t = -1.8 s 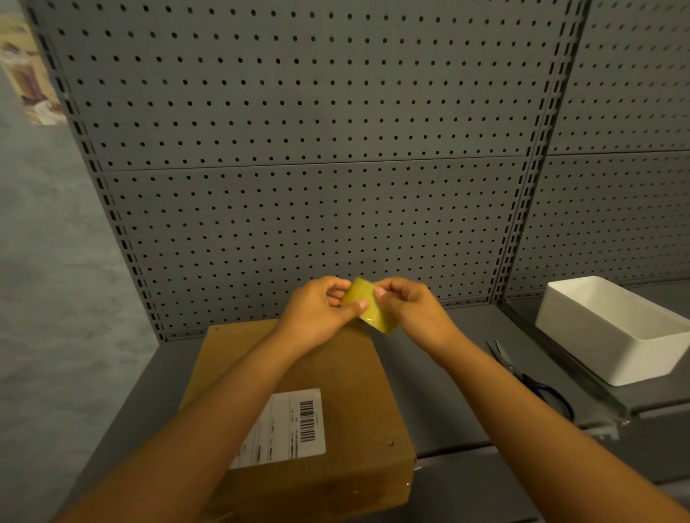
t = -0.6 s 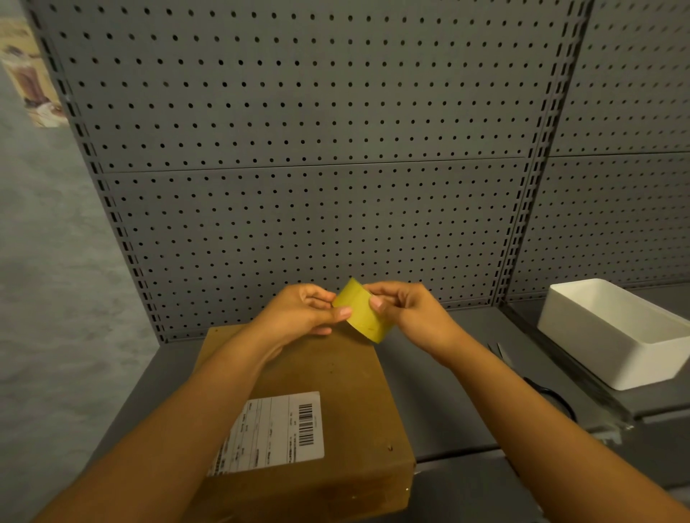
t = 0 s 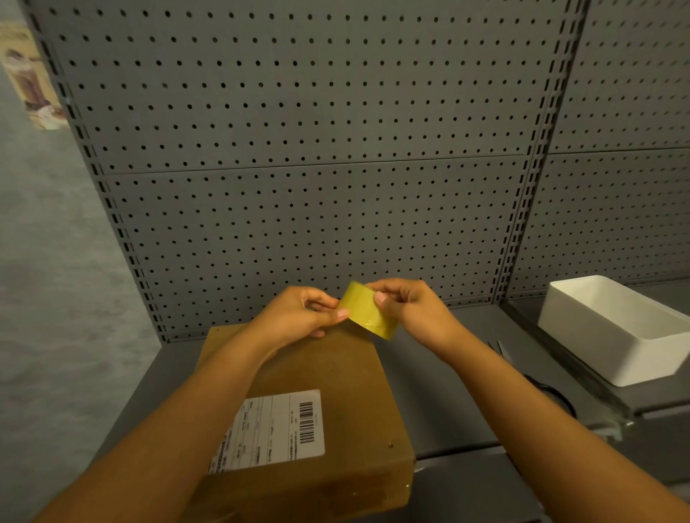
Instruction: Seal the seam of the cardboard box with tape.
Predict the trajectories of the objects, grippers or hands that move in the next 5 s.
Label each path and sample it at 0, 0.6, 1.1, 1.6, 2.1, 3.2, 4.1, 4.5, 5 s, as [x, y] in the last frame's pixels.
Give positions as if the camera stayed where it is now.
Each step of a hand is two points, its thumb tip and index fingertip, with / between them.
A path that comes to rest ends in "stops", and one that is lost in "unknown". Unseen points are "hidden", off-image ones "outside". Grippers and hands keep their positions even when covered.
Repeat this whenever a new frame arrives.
yellow tape roll: [368, 310] [371, 318] [365, 289] [366, 290] [348, 298] [344, 299] stops
left hand: [349, 311]/[345, 303] [362, 299]/[357, 281] [344, 266]/[343, 288] [361, 299]/[352, 262] [339, 305]/[329, 283] [335, 305]/[324, 284] [336, 307]/[321, 287] [336, 302]/[323, 281] [332, 308]/[319, 294]
right hand: [376, 293]/[359, 293] [380, 268]/[371, 274] [358, 302]/[360, 301] [364, 288]/[360, 280] [342, 293]/[341, 291] [338, 294]/[338, 288] [337, 295]/[340, 286] [340, 294]/[341, 286] [333, 297]/[338, 288]

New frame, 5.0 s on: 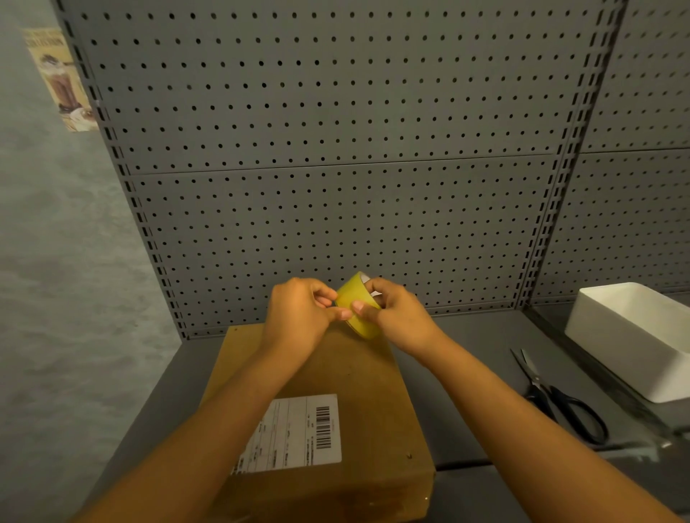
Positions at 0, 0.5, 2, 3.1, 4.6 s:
left hand: [350, 311]/[337, 296] [329, 294]/[331, 302] [321, 301]/[328, 304] [333, 291]/[331, 307] [335, 286]/[327, 289]
right hand: [351, 300]/[356, 290] [348, 306]/[353, 298] [348, 305]/[354, 289] [348, 305]/[352, 285] [342, 309]/[350, 309]

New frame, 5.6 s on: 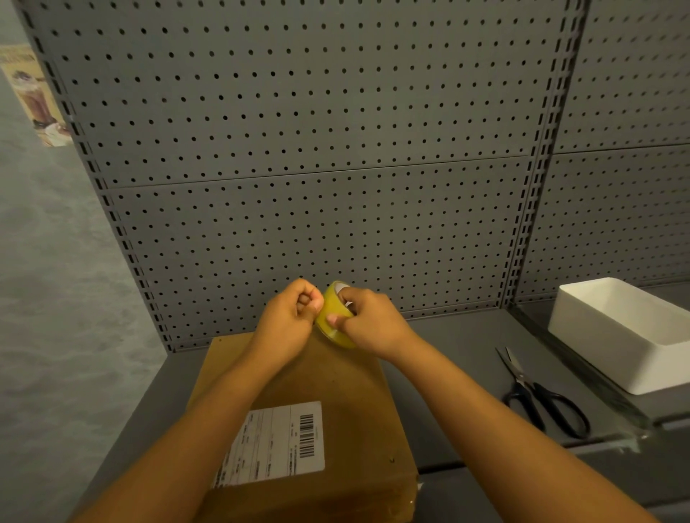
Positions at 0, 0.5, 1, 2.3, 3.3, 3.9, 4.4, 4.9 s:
yellow tape roll: [336, 315] [336, 315] [340, 314] [397, 321] [400, 333] stops
left hand: [319, 298]/[319, 307] [315, 289]/[316, 294] [321, 298]/[332, 300] [349, 291]/[346, 293] [349, 318]/[348, 320] [351, 320]/[348, 322] [352, 320]/[348, 320] [336, 316]/[351, 317]
right hand: [327, 316]/[336, 316] [324, 315]/[332, 319] [329, 310]/[336, 313] [380, 291]/[415, 306] [381, 310]/[402, 316] stops

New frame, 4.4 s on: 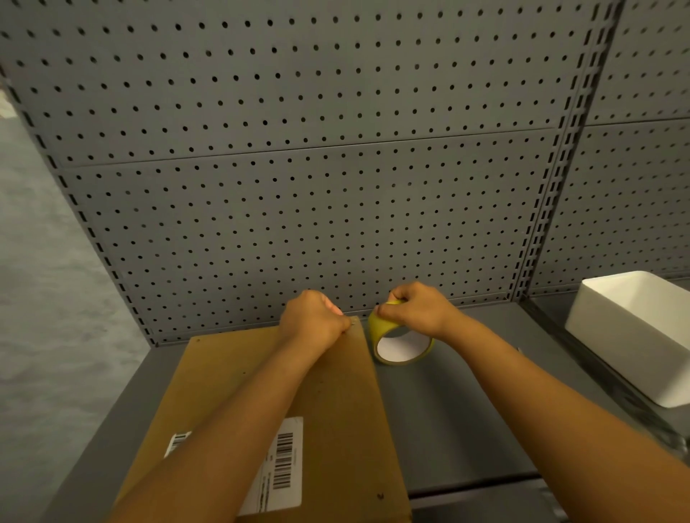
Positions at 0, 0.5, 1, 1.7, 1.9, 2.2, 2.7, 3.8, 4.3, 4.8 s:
yellow tape roll: [400, 334] [399, 334] [397, 336] [397, 337] [398, 337] [397, 337] [396, 336] [429, 337] stops
left hand: [346, 317]/[342, 317] [328, 313]/[344, 314] [352, 312]/[354, 318] [352, 329]/[362, 308] [351, 330]/[363, 317] [362, 332]/[366, 320] [350, 333]/[363, 309] [348, 337]/[363, 314] [362, 312]/[373, 307] [400, 309]/[421, 309]
right hand: [377, 310]/[397, 313] [374, 310]/[398, 315] [373, 311]/[398, 316] [376, 312]/[400, 318] [375, 312]/[397, 320] [375, 312]/[395, 320] [400, 294]/[399, 323] [406, 305]/[440, 315] [411, 293]/[432, 313] [457, 309]/[460, 308]

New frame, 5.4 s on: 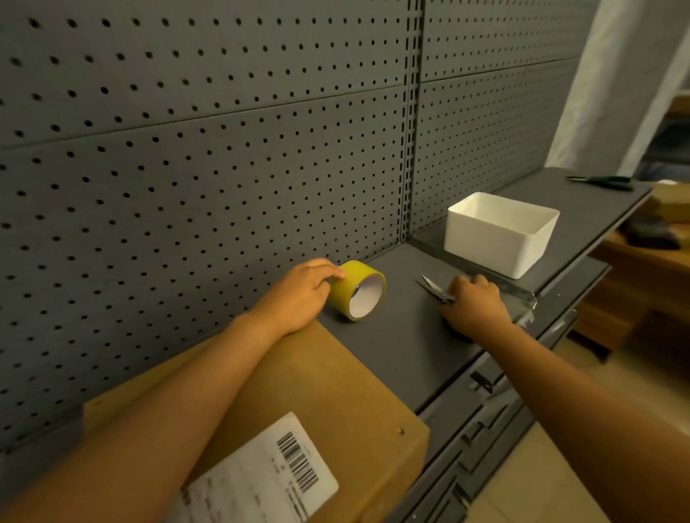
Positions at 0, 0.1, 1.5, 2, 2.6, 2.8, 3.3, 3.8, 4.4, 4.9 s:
black-handled scissors: [447, 301] [443, 303] [367, 318] [347, 360] [332, 341] [335, 338] [364, 354] [436, 316] [450, 324] [450, 324]
left hand: [322, 278]/[344, 273] [320, 278]/[343, 273] [313, 278]/[342, 275] [319, 276]/[344, 272] [319, 277]/[343, 273] [319, 276]/[343, 272] [320, 277]/[343, 270] [320, 279]/[342, 271] [322, 280]/[343, 272] [300, 264]/[318, 266]
right hand: [446, 303]/[454, 291] [442, 308]/[459, 298] [375, 307]/[384, 318] [365, 337]/[371, 355] [344, 329]/[355, 349] [343, 329]/[358, 350] [362, 341]/[382, 372] [433, 325]/[448, 312] [383, 273]/[385, 259] [342, 280]/[341, 263]

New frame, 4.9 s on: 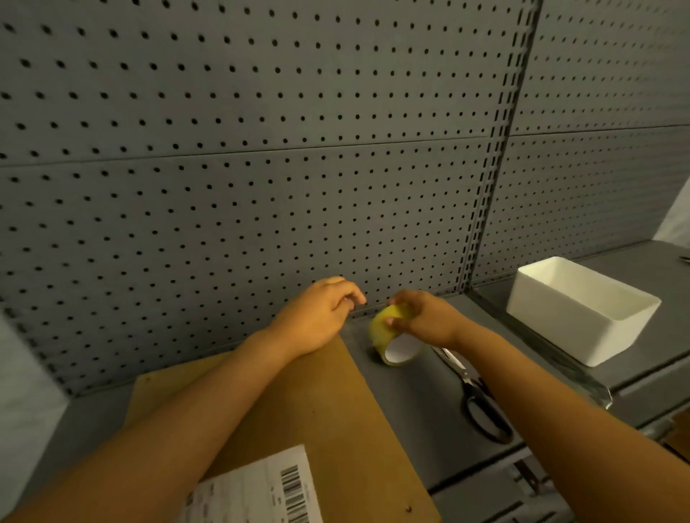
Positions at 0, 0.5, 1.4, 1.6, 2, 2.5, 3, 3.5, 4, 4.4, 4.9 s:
left hand: [347, 296]/[364, 301] [320, 324]/[333, 330] [331, 343]/[335, 326] [331, 343]/[335, 326] [329, 345]/[334, 330] [326, 347]/[333, 327] [312, 349]/[313, 319] [314, 354]/[328, 319] [324, 350]/[335, 321] [326, 351]/[336, 322] [322, 355]/[334, 323]
right hand: [386, 320]/[388, 301] [389, 323]/[388, 306] [397, 332]/[400, 321] [359, 310]/[354, 293] [331, 350]/[333, 326] [329, 352]/[327, 348] [318, 355]/[316, 322] [327, 353]/[328, 319] [327, 345]/[326, 320] [325, 352]/[321, 328] [329, 360]/[333, 324]

